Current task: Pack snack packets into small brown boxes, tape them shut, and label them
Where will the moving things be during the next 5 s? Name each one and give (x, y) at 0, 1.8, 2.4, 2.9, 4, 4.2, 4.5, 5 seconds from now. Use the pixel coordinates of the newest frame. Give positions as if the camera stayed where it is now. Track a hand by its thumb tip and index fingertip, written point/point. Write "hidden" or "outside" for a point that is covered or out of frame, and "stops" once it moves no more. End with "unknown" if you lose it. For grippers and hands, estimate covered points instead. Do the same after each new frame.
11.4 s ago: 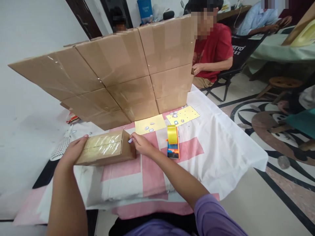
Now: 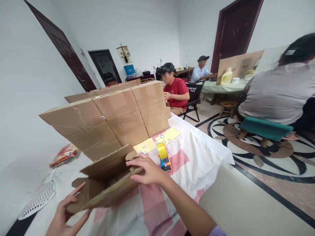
small brown cardboard box: (106, 180) (110, 158) (114, 174) (107, 179) (101, 177) stops
snack packet: (64, 155) (37, 170) (112, 147) (94, 163) (111, 168) (109, 173) (114, 170) (110, 173)
left hand: (95, 209)/(84, 199) (26, 168)/(26, 166) (84, 146)/(86, 147) (61, 173)/(59, 174) (106, 175)/(110, 175) (106, 173)/(111, 169) (114, 173)/(119, 166) (105, 173)/(108, 171)
right hand: (129, 180)/(124, 164) (144, 166)/(147, 155) (141, 176)/(141, 162) (140, 174)/(134, 168) (138, 175)/(133, 171) (139, 173)/(134, 170) stops

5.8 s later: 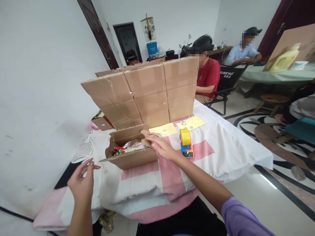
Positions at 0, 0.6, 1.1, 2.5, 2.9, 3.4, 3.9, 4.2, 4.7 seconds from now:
tape dispenser with yellow roll: (186, 143) (186, 143) (186, 143) (186, 145) (179, 150) (181, 147) (182, 145) stops
right hand: (152, 144)/(145, 139) (149, 146)/(142, 144) (146, 142)/(148, 125) (182, 138)/(183, 136) (177, 145)/(176, 140) (184, 139)/(181, 136) (188, 137)/(183, 140) (193, 135)/(188, 134) (196, 135)/(189, 134)

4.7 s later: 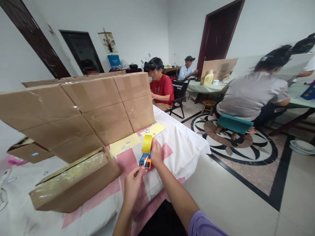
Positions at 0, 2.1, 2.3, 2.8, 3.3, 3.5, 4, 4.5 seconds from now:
left hand: (145, 166)/(143, 176) (141, 175)/(143, 172) (142, 174)/(144, 173) (146, 171)/(144, 173) (145, 171)/(143, 174) (146, 171)/(146, 175) (144, 174)/(144, 184) (141, 173)/(144, 172)

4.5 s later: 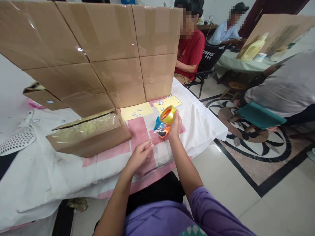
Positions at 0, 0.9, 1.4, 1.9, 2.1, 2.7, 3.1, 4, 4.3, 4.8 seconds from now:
tape dispenser with yellow roll: (165, 122) (162, 123) (160, 125) (155, 128) (164, 133) (175, 122) (174, 118) stops
strip of clear tape: hidden hidden hidden (154, 152) (143, 161) (106, 168) (104, 165) hidden hidden hidden
left hand: (153, 144)/(155, 143) (154, 142)/(151, 144) (151, 143)/(148, 146) (156, 144)/(155, 148) (138, 147)/(139, 154) (102, 168)/(100, 168) (100, 168)/(99, 167) (80, 153)/(81, 145) (112, 132)/(106, 114) (113, 135)/(105, 116)
right hand: (177, 111)/(171, 113) (172, 111)/(167, 116) (169, 112)/(164, 117) (161, 112)/(155, 120) (176, 120)/(175, 123) (175, 107)/(174, 112) (159, 128)/(160, 127) (122, 143)/(123, 148) (105, 120)/(110, 126) (111, 110)/(114, 113)

